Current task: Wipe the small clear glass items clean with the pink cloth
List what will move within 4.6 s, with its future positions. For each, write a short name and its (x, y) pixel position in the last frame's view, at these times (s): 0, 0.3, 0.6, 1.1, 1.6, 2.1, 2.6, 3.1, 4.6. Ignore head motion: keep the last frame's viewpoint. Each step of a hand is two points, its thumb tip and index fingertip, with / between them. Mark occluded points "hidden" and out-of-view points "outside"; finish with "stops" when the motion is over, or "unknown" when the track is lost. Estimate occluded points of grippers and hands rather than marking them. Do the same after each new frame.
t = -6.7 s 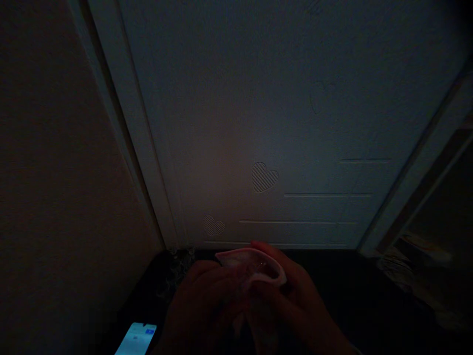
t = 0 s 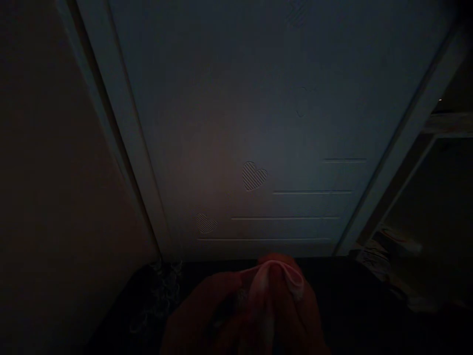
pink and white cloth: (263, 294) (267, 296) (256, 283) (261, 290) (259, 277) (268, 290) (268, 289) (267, 289) (263, 284)
small clear glass ornament: (241, 296) (242, 292) (242, 288) (243, 284) (243, 279) (241, 286) (237, 288) hidden (241, 279)
right hand: (272, 263)/(252, 279) (279, 255)/(258, 269) (245, 270)/(247, 260) (269, 254)/(256, 260) (249, 275)/(247, 258) (244, 302)/(245, 267) (242, 299)/(244, 263) (257, 297)/(243, 264) (252, 276)/(244, 278)

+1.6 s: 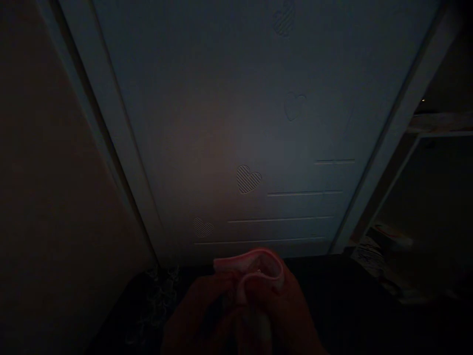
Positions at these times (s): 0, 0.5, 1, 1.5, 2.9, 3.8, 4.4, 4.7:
pink and white cloth: (253, 283) (262, 297) (260, 296) (260, 296) (257, 290) (256, 296) (250, 289) (257, 295)
small clear glass ornament: (238, 286) (236, 293) (232, 295) hidden (237, 286) (235, 292) (237, 289) (234, 287)
left hand: (233, 306)/(235, 285) (232, 304)/(231, 283) (226, 308)/(223, 288) unknown
right hand: (243, 282)/(241, 264) (239, 310)/(239, 273) (234, 308)/(237, 270) (249, 305)/(237, 271) (246, 283)/(239, 285) (262, 256)/(248, 276) (256, 253)/(247, 266) (247, 274)/(240, 262)

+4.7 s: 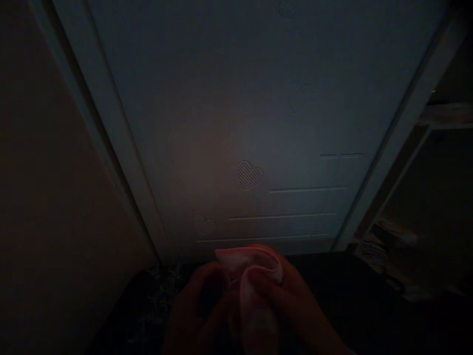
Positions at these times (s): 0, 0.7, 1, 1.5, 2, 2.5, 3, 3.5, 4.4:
pink and white cloth: (255, 291) (248, 292) (247, 294) (249, 300) (249, 300) (250, 301) (245, 302) (248, 312) (245, 316)
small clear glass ornament: (233, 283) (232, 275) (231, 277) (231, 283) (232, 283) (229, 286) (226, 289) (226, 297) (229, 299)
left hand: (229, 289)/(227, 275) (218, 286)/(221, 269) (211, 281)/(218, 261) (217, 296)/(220, 291) (223, 289)/(220, 270) (227, 302)/(234, 292) (215, 294)/(210, 282) (219, 300)/(216, 282) (212, 292)/(216, 279)
right hand: (246, 270)/(238, 258) (249, 295)/(238, 260) (237, 300)/(230, 276) (239, 293)/(232, 282) (242, 287)/(239, 290) (248, 270)/(243, 289) (256, 278)/(238, 273) (248, 307)/(240, 296) (231, 307)/(228, 313)

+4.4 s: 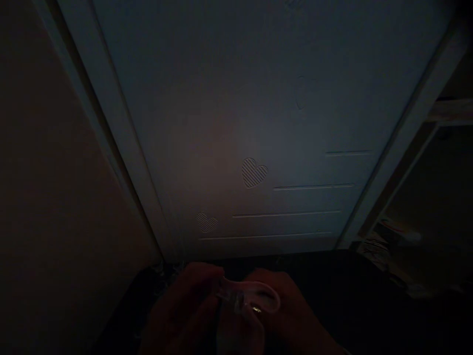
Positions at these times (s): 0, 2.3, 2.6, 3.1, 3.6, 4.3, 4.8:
pink and white cloth: (248, 314) hidden (243, 289) (241, 304) (242, 311) (238, 303) (246, 312)
small clear glass ornament: (233, 298) (232, 275) (230, 276) (226, 286) (227, 289) (231, 287) (234, 287)
left hand: (217, 291)/(220, 279) (229, 289)/(221, 282) (227, 292)/(221, 284) (225, 290)/(220, 281) (219, 280)/(216, 276) (228, 271)/(225, 284) (244, 290)/(238, 291)

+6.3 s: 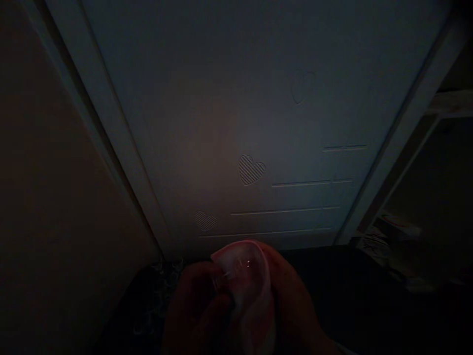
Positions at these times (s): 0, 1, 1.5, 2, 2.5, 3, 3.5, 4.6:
pink and white cloth: (249, 291) (250, 295) (240, 303) (235, 308) (234, 311) (232, 307) (230, 315) (224, 314)
small clear glass ornament: (232, 273) (243, 267) (228, 273) (224, 277) (226, 283) (220, 277) (216, 275) (205, 272)
left hand: (232, 283)/(218, 275) (233, 295)/(242, 279) (219, 274)/(223, 268) (218, 283)/(226, 280) (222, 292)/(231, 294) (223, 277)/(217, 267) (218, 281)/(212, 271) (202, 263)/(196, 257)
right hand: (253, 253)/(241, 250) (255, 259)/(237, 253) (242, 263)/(218, 271) (232, 268)/(211, 289) (219, 303)/(217, 308) (218, 284)/(208, 290) (216, 293)/(224, 310) (223, 309)/(214, 317)

